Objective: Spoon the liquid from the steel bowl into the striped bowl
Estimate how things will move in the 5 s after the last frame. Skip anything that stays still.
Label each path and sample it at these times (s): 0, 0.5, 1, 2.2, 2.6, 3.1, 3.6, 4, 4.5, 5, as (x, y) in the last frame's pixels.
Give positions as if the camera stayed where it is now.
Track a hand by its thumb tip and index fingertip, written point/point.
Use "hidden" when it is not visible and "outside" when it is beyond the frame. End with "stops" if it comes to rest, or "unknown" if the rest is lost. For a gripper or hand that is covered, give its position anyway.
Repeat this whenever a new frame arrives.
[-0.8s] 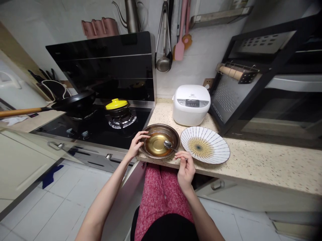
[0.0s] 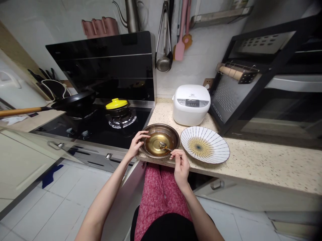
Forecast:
metal spoon: (169, 149) (169, 148) (180, 146) (197, 145) (183, 146) (172, 150) (169, 150) (169, 151) (169, 151) (172, 150)
right hand: (177, 154)/(172, 155) (181, 156)/(175, 158) (196, 158)/(189, 159) (200, 158)/(195, 155) (196, 159)/(191, 159) (181, 156)/(176, 157) (177, 155)/(172, 156) (178, 154)/(173, 155) (180, 154)/(175, 156) (185, 155)/(180, 157)

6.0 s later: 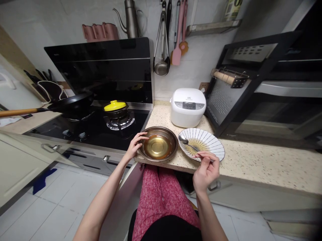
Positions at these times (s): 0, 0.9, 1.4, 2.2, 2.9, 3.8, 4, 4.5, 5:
metal spoon: (192, 147) (192, 146) (187, 147) (173, 151) (169, 151) (169, 151) (170, 151) (182, 148) (194, 147)
right hand: (208, 156)/(203, 157) (199, 158)/(193, 156) (199, 160)/(194, 159) (184, 158)/(178, 158) (178, 155)/(173, 156) (182, 156)/(178, 157) (185, 156)/(180, 157) (201, 156)/(197, 158) (209, 156)/(204, 155)

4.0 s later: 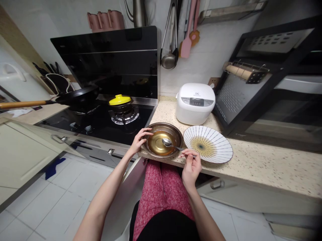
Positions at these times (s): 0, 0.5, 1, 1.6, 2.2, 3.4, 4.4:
metal spoon: (176, 148) (188, 146) (201, 145) (198, 145) (198, 146) (174, 149) (173, 149)
right hand: (191, 154)/(185, 155) (209, 155)/(203, 156) (217, 156)/(211, 154) (207, 155)/(201, 151) (209, 157)/(203, 153) (183, 153)/(178, 153) (188, 152)/(183, 154)

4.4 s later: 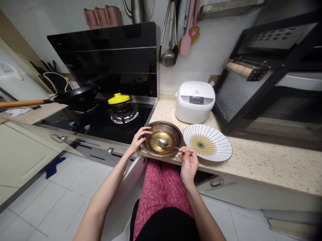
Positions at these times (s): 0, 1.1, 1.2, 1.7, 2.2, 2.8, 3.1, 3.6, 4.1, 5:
metal spoon: (173, 147) (194, 144) (196, 144) (198, 144) (199, 144) (178, 147) (173, 147) (172, 147) (171, 147) (197, 145)
right hand: (187, 151)/(182, 152) (215, 153)/(210, 154) (216, 153)/(212, 154) (210, 157)/(203, 154) (207, 157)/(201, 153) (190, 154)/(184, 154) (184, 152)/(178, 153) (182, 151)/(176, 152) (186, 151)/(180, 152) (214, 156)/(208, 155)

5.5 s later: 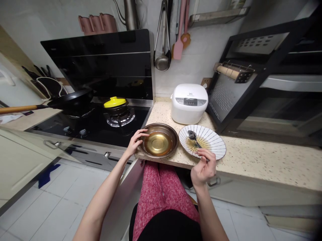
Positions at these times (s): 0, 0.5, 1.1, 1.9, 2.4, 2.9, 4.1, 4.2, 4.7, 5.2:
metal spoon: (197, 143) (195, 143) (169, 149) (166, 149) (169, 148) (181, 145) (194, 143) (194, 143) (175, 147) (167, 150)
right hand: (204, 157)/(198, 154) (205, 158)/(199, 155) (180, 153)/(175, 155) (178, 154)/(173, 156) (184, 154)/(178, 155) (197, 154)/(192, 156) (198, 157)/(193, 155) (199, 157)/(194, 154) (188, 155)/(182, 156) (177, 153)/(172, 154)

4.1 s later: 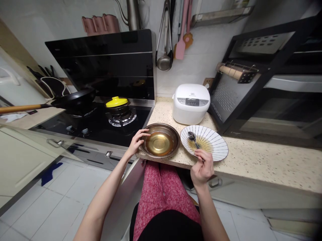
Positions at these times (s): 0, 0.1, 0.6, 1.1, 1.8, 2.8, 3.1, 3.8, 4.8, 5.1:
metal spoon: (196, 143) (196, 144) (177, 148) (169, 150) (168, 150) (190, 145) (197, 146) (197, 144) (167, 149) (167, 150)
right hand: (200, 157)/(194, 155) (201, 157)/(195, 155) (189, 155)/(184, 156) (179, 153)/(173, 154) (182, 152)/(177, 155) (210, 155)/(205, 155) (211, 156)/(205, 154) (200, 157)/(194, 154) (178, 153)/(173, 155) (177, 152)/(173, 154)

